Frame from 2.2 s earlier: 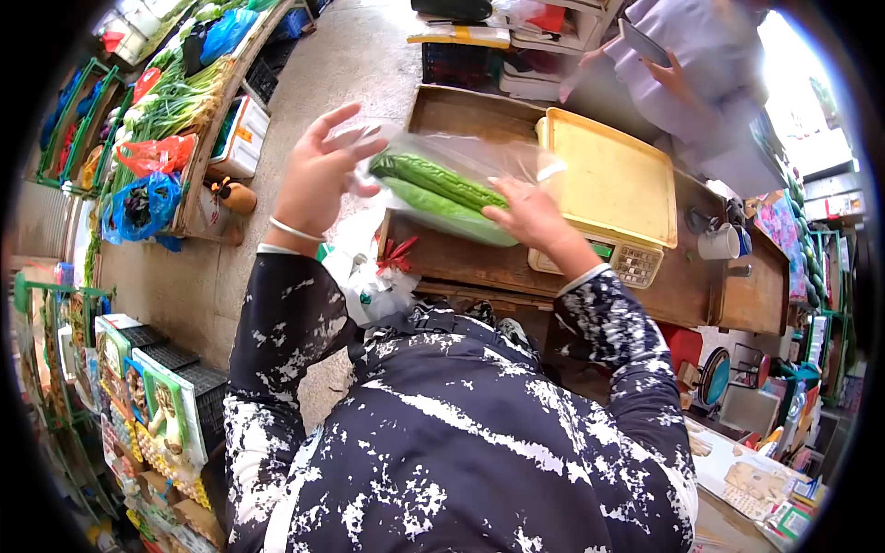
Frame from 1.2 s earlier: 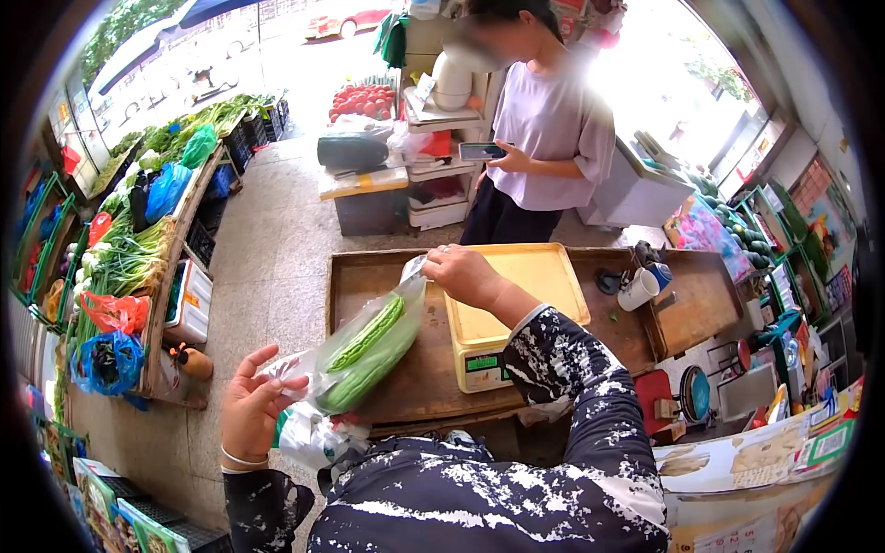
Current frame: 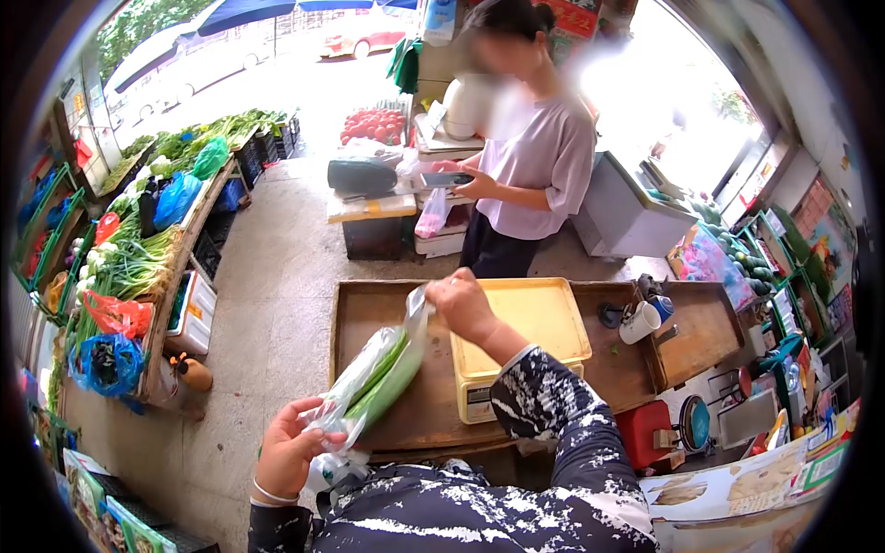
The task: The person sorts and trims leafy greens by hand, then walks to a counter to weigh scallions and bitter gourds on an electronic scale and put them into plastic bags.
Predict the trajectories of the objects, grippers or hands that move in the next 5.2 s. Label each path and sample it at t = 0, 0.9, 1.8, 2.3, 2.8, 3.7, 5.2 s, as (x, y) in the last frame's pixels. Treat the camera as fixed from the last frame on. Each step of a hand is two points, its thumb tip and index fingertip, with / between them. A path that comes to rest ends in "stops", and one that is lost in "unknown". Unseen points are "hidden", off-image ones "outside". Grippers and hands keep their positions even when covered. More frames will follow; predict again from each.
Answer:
clear plastic bag of green gourds: (376, 379) (386, 320) stops
left hand: (319, 432)/(318, 401) (319, 381)/(312, 371) (310, 398)/(304, 403) (306, 401)/(302, 409) (311, 400)/(310, 410) stops
right hand: (436, 297)/(434, 297) (429, 299)/(421, 281) (583, 402)/(604, 413) (583, 401)/(604, 411) unknown

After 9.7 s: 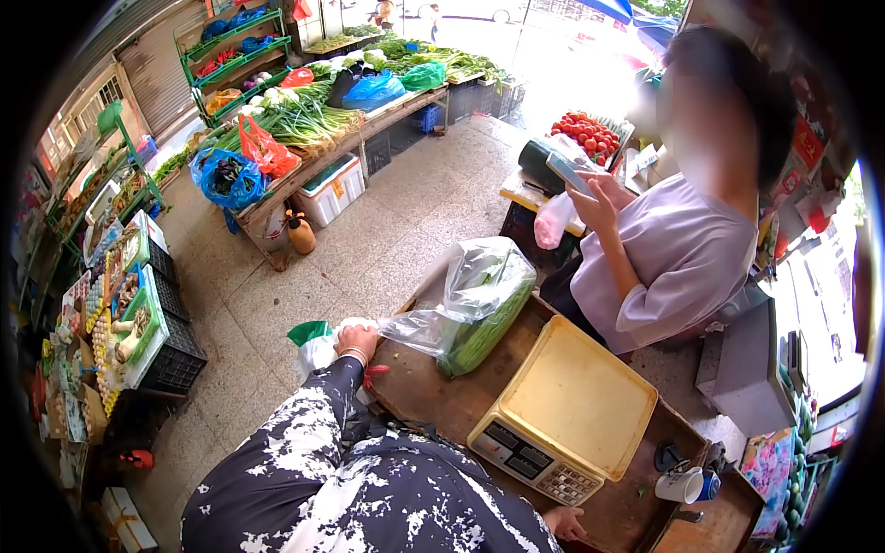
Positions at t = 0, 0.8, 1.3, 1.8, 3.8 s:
left hand: (368, 327)/(362, 332) (371, 328)/(365, 332) (371, 331)/(367, 335) (320, 380)/(312, 364) (160, 262)/(161, 268)

